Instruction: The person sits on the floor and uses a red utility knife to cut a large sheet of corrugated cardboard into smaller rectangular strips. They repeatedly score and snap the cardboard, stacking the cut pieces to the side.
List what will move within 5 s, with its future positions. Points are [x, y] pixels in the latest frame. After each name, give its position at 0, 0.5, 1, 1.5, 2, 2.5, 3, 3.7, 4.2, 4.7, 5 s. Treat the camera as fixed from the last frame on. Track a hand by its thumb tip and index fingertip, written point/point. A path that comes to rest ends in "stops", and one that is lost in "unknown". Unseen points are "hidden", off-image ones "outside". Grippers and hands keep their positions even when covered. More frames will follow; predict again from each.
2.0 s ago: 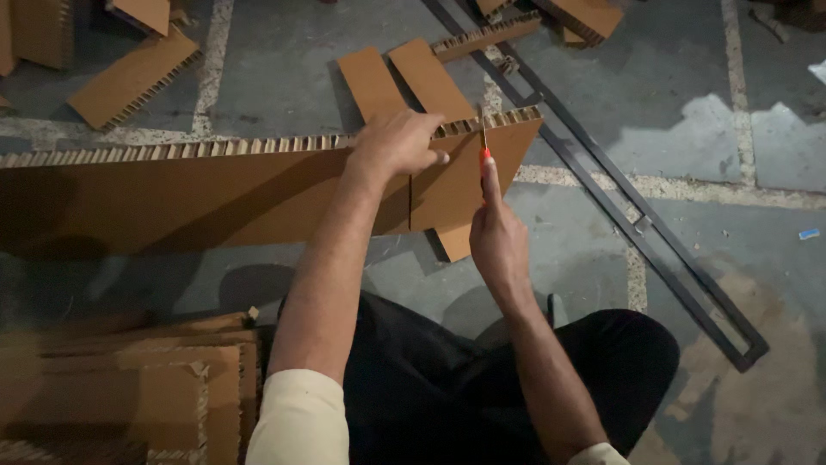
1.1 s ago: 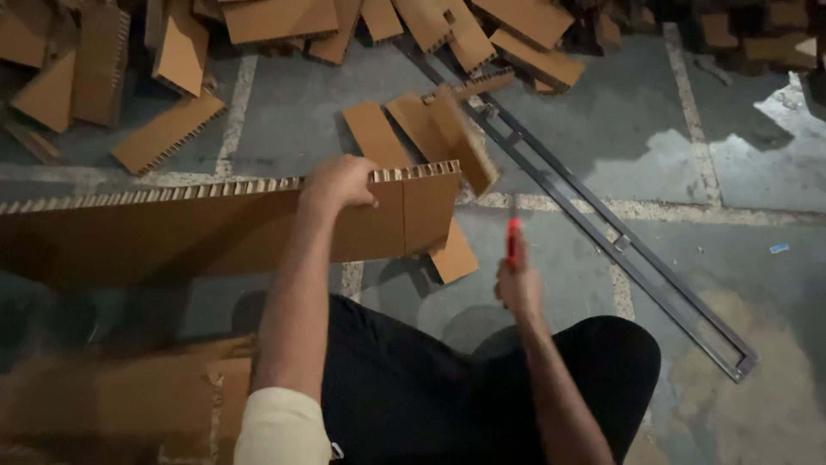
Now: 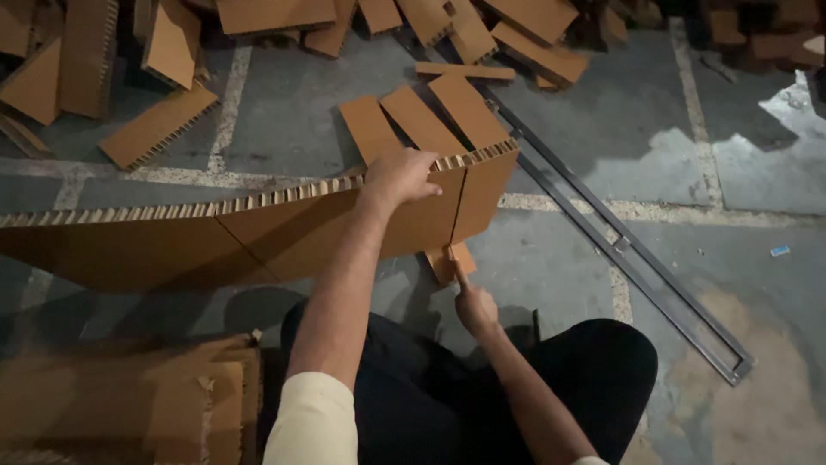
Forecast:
red utility knife: [453, 260] [519, 210] [471, 194] [454, 265] [519, 221] [464, 194] [464, 182] [512, 222] [458, 244] [482, 235] [472, 211]
long honeycomb cardboard sheet: [258, 232] [260, 230] [272, 230] [273, 235] [255, 228] [303, 225] [303, 224] [287, 221] [259, 217] [270, 232] [311, 223]
rectangular cardboard strip: [485, 191] [517, 74] stops
rectangular cardboard strip: hidden hidden hidden [481, 199] [488, 106] [483, 93] stops
rectangular cardboard strip: hidden hidden hidden hidden hidden hidden hidden [468, 142] [443, 138] stops
left hand: [436, 194]/[430, 166] [411, 195]/[408, 162] [433, 189]/[422, 165] [433, 192]/[424, 162] [380, 199]/[379, 167] [426, 188]/[420, 161] [428, 189]/[422, 160] [429, 185]/[419, 164] [396, 184]/[390, 158] [343, 213]/[338, 179] [398, 195]/[391, 169]
right hand: [464, 293]/[458, 256] [504, 245]/[530, 206] [470, 238]/[477, 191] [459, 292]/[458, 254] [507, 254]/[527, 218] [465, 240]/[472, 193] [466, 231]/[469, 183] [499, 256]/[507, 221] [459, 274]/[464, 238] [477, 270]/[495, 233] [466, 251]/[483, 213]

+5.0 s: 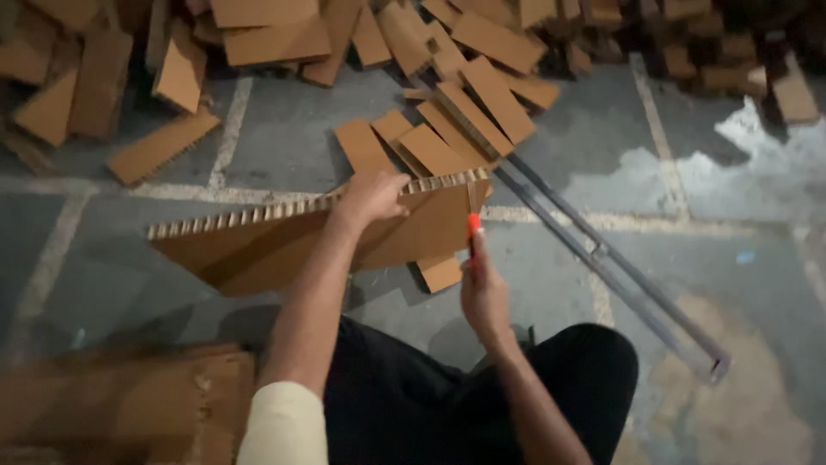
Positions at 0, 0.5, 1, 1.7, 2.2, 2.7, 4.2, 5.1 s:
red utility knife: [474, 226] [456, 205] [459, 205] [446, 266] [504, 239] [483, 254] [456, 224] [439, 274]
long honeycomb cardboard sheet: [323, 238] [333, 238] [331, 235] [331, 244] [311, 250] [346, 238] [351, 237] [331, 246]
rectangular cardboard strip: hidden hidden hidden [454, 207] [479, 149] [469, 148] stops
left hand: [404, 212]/[398, 187] [414, 206]/[410, 182] [416, 203]/[411, 179] [413, 207]/[410, 177] [367, 224]/[362, 192] [418, 217]/[412, 190] [424, 212]/[424, 172] [420, 210]/[411, 186]
right hand: [469, 264]/[483, 228] [460, 250]/[461, 205] [466, 250]/[465, 203] [456, 303]/[448, 266] [497, 273]/[512, 234] [476, 287]/[496, 246] [458, 265]/[467, 228] [453, 311]/[445, 274]

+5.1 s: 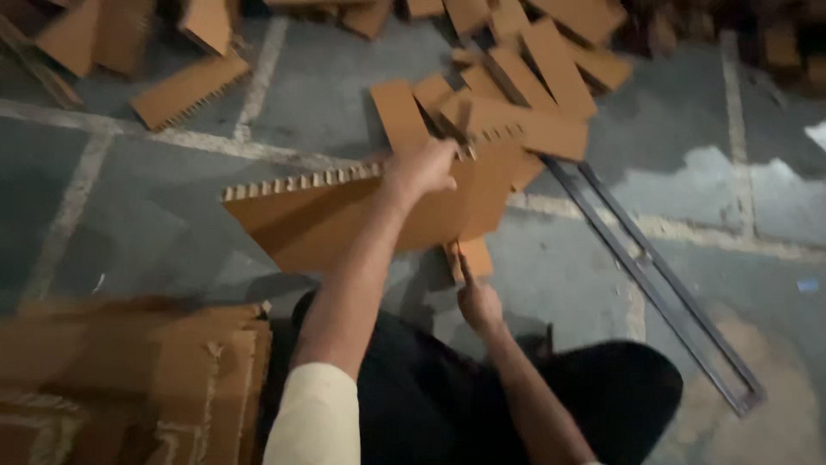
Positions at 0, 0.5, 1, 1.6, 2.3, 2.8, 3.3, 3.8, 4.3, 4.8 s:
red utility knife: [458, 252] [530, 248] [489, 197] [488, 185] [465, 262] [493, 239] [522, 234] [455, 198] [455, 187] [437, 267]
long honeycomb cardboard sheet: [355, 216] [356, 215] [407, 202] [408, 204] [383, 211] [376, 213] [418, 201] [409, 204] [410, 204] [386, 214]
rectangular cardboard strip: [490, 183] [487, 100] stops
rectangular cardboard strip: hidden hidden hidden hidden [494, 183] [435, 110] stops
left hand: [453, 186]/[446, 159] [388, 204]/[382, 177] [451, 181]/[445, 158] [454, 181]/[447, 160] [450, 179]/[442, 159] [379, 202]/[386, 160] [426, 194]/[436, 159] [424, 191]/[426, 162] [422, 191]/[416, 168] [418, 189]/[419, 162]
right hand: [468, 291]/[465, 253] [521, 282]/[541, 253] [486, 246]/[498, 202] [486, 235]/[497, 187] [471, 300]/[469, 263] [487, 270]/[500, 236] [502, 267]/[529, 239] [455, 246]/[464, 204] [455, 235]/[463, 190] [444, 297]/[442, 260]

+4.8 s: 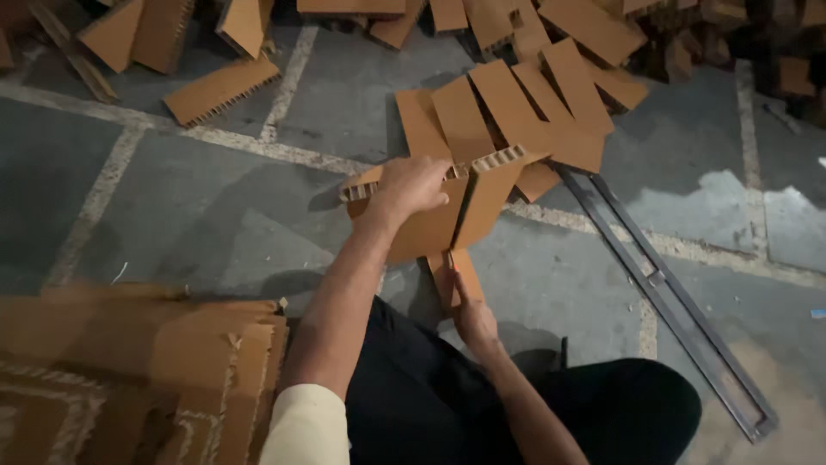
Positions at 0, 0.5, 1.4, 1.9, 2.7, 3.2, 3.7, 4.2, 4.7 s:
red utility knife: [452, 273] [530, 235] [454, 193] [441, 272] [600, 184] [566, 94] [517, 132] [506, 228] [500, 216]
long honeycomb cardboard sheet: [407, 217] [442, 214] [436, 208] [417, 214] [418, 226] [491, 154] hidden hidden hidden
rectangular cardboard strip: [488, 200] [485, 168] [485, 168] [485, 168] [485, 168] hidden hidden hidden hidden
rectangular cardboard strip: hidden hidden hidden [468, 193] [448, 197] hidden hidden hidden hidden
thin cardboard offcut: [363, 180] [363, 180] [363, 180] [363, 180] [363, 180] [363, 180] [432, 119] [424, 210] hidden
left hand: [441, 193]/[442, 167] [454, 203]/[450, 168] [423, 196]/[419, 177] [424, 197]/[420, 172] [383, 183]/[365, 185] [464, 93]/[451, 92] [434, 155]/[414, 130] [419, 209]/[419, 197] [165, 114]/[48, 54]
right hand: [458, 303]/[458, 265] [511, 267]/[540, 231] [458, 244]/[463, 196] [452, 300]/[445, 266] [578, 196]/[585, 188] [556, 97]/[555, 96] [514, 147]/[513, 137] [503, 241]/[507, 222] [490, 231]/[496, 218]

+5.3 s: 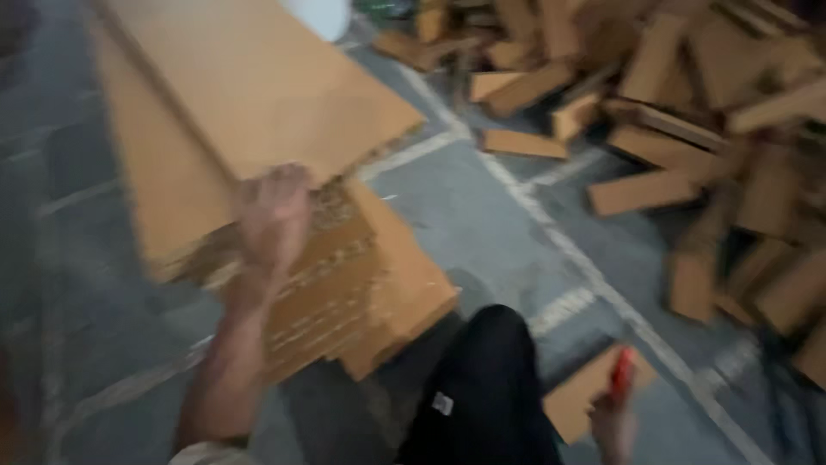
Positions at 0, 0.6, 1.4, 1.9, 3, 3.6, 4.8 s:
red utility knife: [622, 373] [528, 243] [738, 401] [648, 421] [731, 451] [692, 462] [738, 405]
long honeycomb cardboard sheet: [265, 78] [382, 192] [500, 251] [460, 235] [458, 245] [479, 235] [502, 251]
rectangular cardboard strip: [594, 390] [594, 390] [594, 390] [601, 394] [659, 409] [668, 425] [660, 420]
left hand: [297, 190]/[297, 171] [506, 341]/[519, 338] [530, 268]/[542, 252] [536, 256]/[544, 241] [586, 319]/[595, 308] [635, 337]/[642, 309] [691, 352]/[693, 328]
right hand: [596, 393]/[627, 357] [533, 300]/[539, 269] [660, 407]/[684, 397] [589, 404]/[631, 404] [725, 443]/[719, 434] [631, 443]/[670, 449] [697, 439]/[744, 415]

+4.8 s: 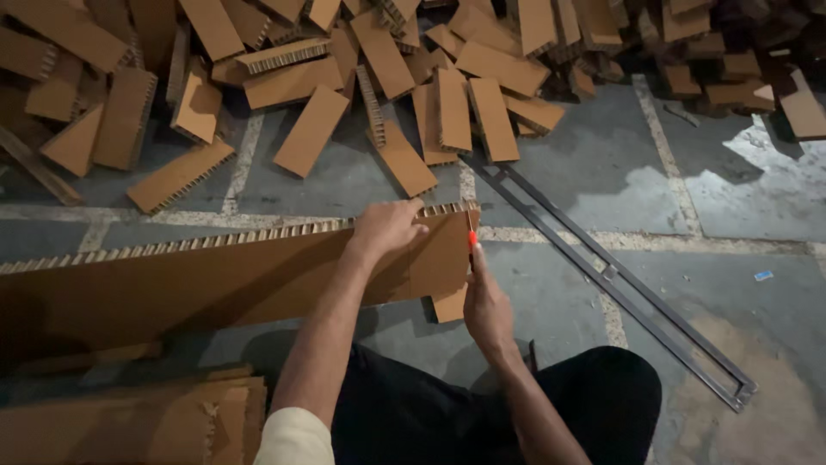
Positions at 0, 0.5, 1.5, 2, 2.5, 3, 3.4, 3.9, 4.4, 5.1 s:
red utility knife: [472, 239] [469, 234] [470, 290] [495, 274] [486, 275] [465, 236] [461, 229] [453, 292] [492, 246] [459, 222]
long honeycomb cardboard sheet: [239, 280] [241, 282] [228, 284] [222, 288] [227, 295] [241, 276] [257, 271] [234, 286] [244, 285] [259, 285]
narrow cardboard offcut: hidden hidden [460, 218] [524, 134] stops
rectangular cardboard strip: hidden hidden hidden hidden hidden hidden [477, 228] [469, 218] [503, 128] [503, 128]
left hand: [426, 229]/[415, 210] [428, 228]/[418, 212] [420, 237]/[414, 211] [386, 248]/[374, 227] [406, 246]/[396, 223] [432, 232]/[420, 214] [432, 227]/[421, 211] [431, 228]/[417, 211] [424, 233]/[415, 209] [429, 229]/[416, 210]
right hand: [474, 283]/[479, 244] [471, 277]/[473, 236] [474, 299]/[479, 262] [485, 303]/[506, 267] [477, 308]/[497, 268] [466, 279]/[470, 238] [458, 269]/[465, 228] [464, 320]/[452, 284] [486, 279]/[501, 244] [462, 266]/[465, 223]

